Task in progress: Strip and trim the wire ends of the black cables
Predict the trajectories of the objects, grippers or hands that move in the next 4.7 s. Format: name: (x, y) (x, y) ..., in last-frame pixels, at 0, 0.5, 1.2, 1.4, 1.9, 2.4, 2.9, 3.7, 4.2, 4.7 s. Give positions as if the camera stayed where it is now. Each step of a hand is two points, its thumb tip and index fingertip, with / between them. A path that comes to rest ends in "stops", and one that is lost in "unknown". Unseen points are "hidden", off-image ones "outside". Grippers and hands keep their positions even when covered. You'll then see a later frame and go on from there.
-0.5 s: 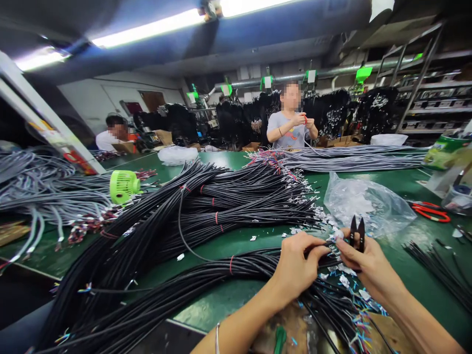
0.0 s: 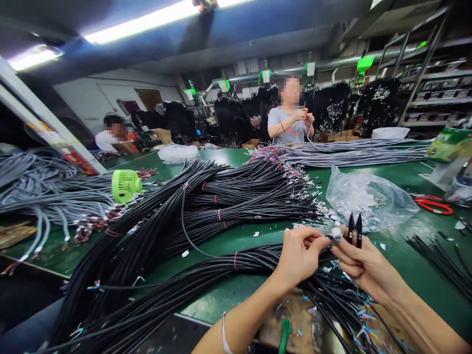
black thread snips: (355, 232) (364, 233) (351, 250) (345, 254) (368, 240) (362, 250) (359, 254) (362, 251) (360, 237) (363, 240)
black cable: (324, 238) (326, 240) (326, 245) (324, 245) (332, 252) (329, 244) (322, 242) (325, 242) stops
left hand: (327, 240)/(329, 249) (331, 240)/(328, 253) (329, 246)/(329, 257) (327, 243)/(328, 259) (341, 255)/(328, 260) (332, 248)/(322, 255) (325, 243)/(321, 256) (326, 245)/(326, 255) (332, 249)/(329, 255) (331, 243)/(328, 256)
right hand: (336, 235)/(333, 237) (342, 230)/(346, 230) (355, 246)/(336, 239) (358, 249)/(336, 245) (341, 241)/(351, 255) (341, 245)/(348, 258) (335, 241)/(336, 247) (339, 241)/(343, 245) (342, 231)/(348, 240) (356, 228)/(356, 232)

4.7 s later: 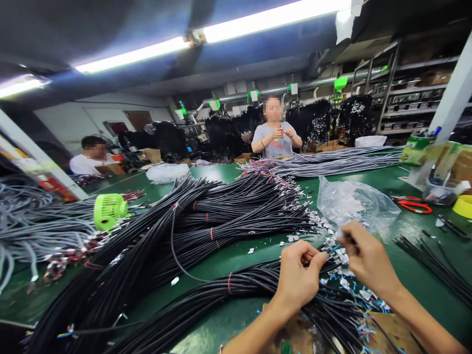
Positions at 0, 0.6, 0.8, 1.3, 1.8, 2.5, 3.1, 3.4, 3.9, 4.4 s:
black thread snips: (353, 246) (356, 237) (356, 252) (363, 245) (361, 255) (360, 258) (365, 257) (367, 256) (358, 260) (357, 261)
black cable: (319, 255) (322, 255) (320, 251) (317, 248) (325, 254) (323, 252) (324, 251) (323, 251) (327, 263) (321, 251)
left hand: (323, 252)/(322, 266) (326, 257)/(320, 267) (327, 257)/(320, 267) (320, 249)/(321, 257) (328, 256)/(332, 273) (326, 251)/(324, 276) (326, 250)/(319, 277) (326, 249)/(319, 276) (334, 261)/(324, 287) (324, 248)/(320, 272)
right hand: (345, 235)/(345, 239) (331, 241)/(340, 257) (332, 252)/(342, 262) (337, 243)/(339, 247) (337, 249)/(340, 255) (338, 250)/(337, 253) (338, 251)/(332, 243) (340, 251)/(332, 245) (333, 272)/(326, 267) (332, 261)/(324, 239)

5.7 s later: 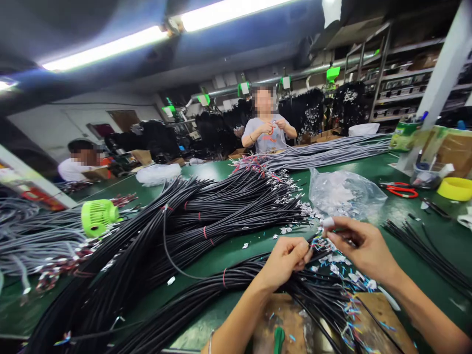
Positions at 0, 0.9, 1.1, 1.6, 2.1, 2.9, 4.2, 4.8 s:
black thread snips: (350, 239) (340, 226) (337, 227) (345, 238) (336, 267) (329, 256) (338, 249) (350, 249)
black cable: (310, 243) (313, 254) hidden hidden hidden hidden hidden hidden
black cable: hidden hidden (315, 245) (310, 237) (302, 238) (301, 239) (306, 237) (311, 247)
left hand: (310, 241)/(302, 264) (314, 264)/(311, 261) (317, 250)/(311, 256) (316, 241)/(319, 240) (305, 238)/(302, 243) (302, 238)/(309, 247) (308, 240)/(308, 242) (313, 247)/(316, 266)
right hand: (328, 235)/(323, 225) (331, 224)/(331, 234) (330, 225)/(329, 235) (324, 232)/(320, 228) (332, 257)/(308, 252) (318, 248)/(304, 231) (317, 242)/(311, 235) (330, 246)/(323, 239)

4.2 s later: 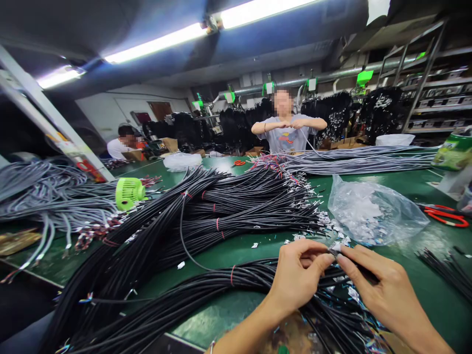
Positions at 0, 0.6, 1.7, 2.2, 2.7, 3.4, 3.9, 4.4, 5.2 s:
black thread snips: (367, 274) (388, 280) (370, 316) (378, 278) (376, 280) (364, 283) (381, 261) (357, 281) (370, 278)
black cable: (327, 252) (335, 266) (340, 280) (334, 269) (330, 257) (333, 262) (325, 252) (323, 253) (329, 258)
left hand: (332, 256)/(331, 258) (338, 267)/(339, 290) (341, 286)/(343, 295) (335, 268)/(330, 277) (332, 257)/(331, 276) (340, 264)/(329, 275) (327, 257)/(330, 260) (322, 256)/(325, 259) (331, 264)/(334, 268)
right hand: (342, 260)/(333, 251) (359, 269)/(350, 259) (393, 310)/(358, 297) (347, 275)/(345, 282) (349, 265)/(338, 260) (346, 271)/(342, 276) (356, 254)/(361, 264) (338, 265)/(343, 249) (345, 264)/(342, 266)

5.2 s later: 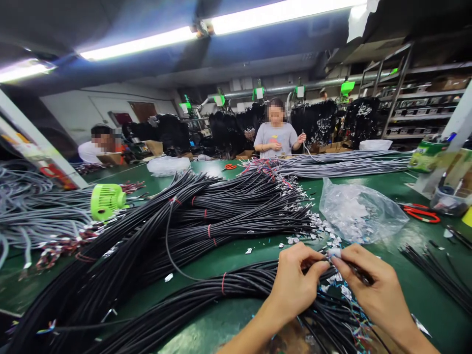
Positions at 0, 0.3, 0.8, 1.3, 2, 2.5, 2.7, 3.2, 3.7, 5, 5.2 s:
black thread snips: (361, 274) (356, 276) (358, 268) (360, 265) (363, 276) (363, 276) (362, 276) (361, 276) (361, 278) (401, 243) (381, 265)
black cable: (323, 259) (321, 257) (324, 266) (323, 265) (319, 261) (319, 261) (319, 261) (319, 260) (319, 254) (328, 266) (328, 267)
left hand: (325, 265)/(328, 268) (324, 262)/(326, 261) (337, 271)/(324, 276) (323, 265)/(321, 279) (319, 261)/(316, 275) (318, 261)/(318, 274) (318, 260)/(317, 274) (318, 260)/(317, 274) (319, 259)/(321, 261) (334, 267)/(335, 297) (333, 268)/(334, 286)
right hand: (339, 263)/(335, 265) (338, 267)/(330, 261) (333, 263)/(335, 267) (331, 266)/(341, 277) (335, 263)/(324, 260) (333, 262)/(322, 261) (334, 263)/(323, 266) (332, 262)/(322, 268) (335, 263)/(330, 254) (368, 241)/(372, 247) (353, 249)/(355, 250)

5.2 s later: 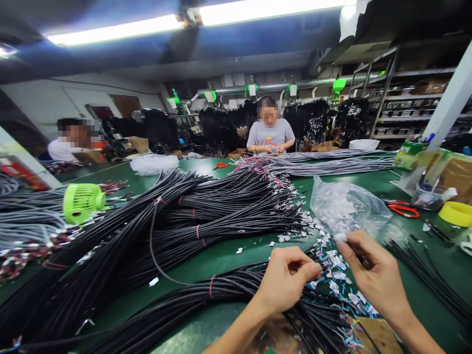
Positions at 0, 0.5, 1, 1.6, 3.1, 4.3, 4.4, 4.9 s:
black thread snips: (365, 260) (357, 269) (360, 270) (348, 280) (347, 262) (344, 255) (344, 254) (348, 263)
left hand: (320, 264)/(321, 281) (322, 269)/(316, 277) (319, 267)/(313, 276) (307, 260)/(309, 274) (304, 259)/(307, 278) (308, 262)/(312, 273) (309, 263)/(312, 272) (305, 260)/(311, 273)
right hand: (339, 245)/(341, 246) (330, 260)/(336, 272) (334, 262)/(337, 268) (330, 269)/(327, 265) (321, 261)/(323, 267) (320, 258)/(321, 260) (318, 260)/(321, 260) (320, 259)/(321, 266)

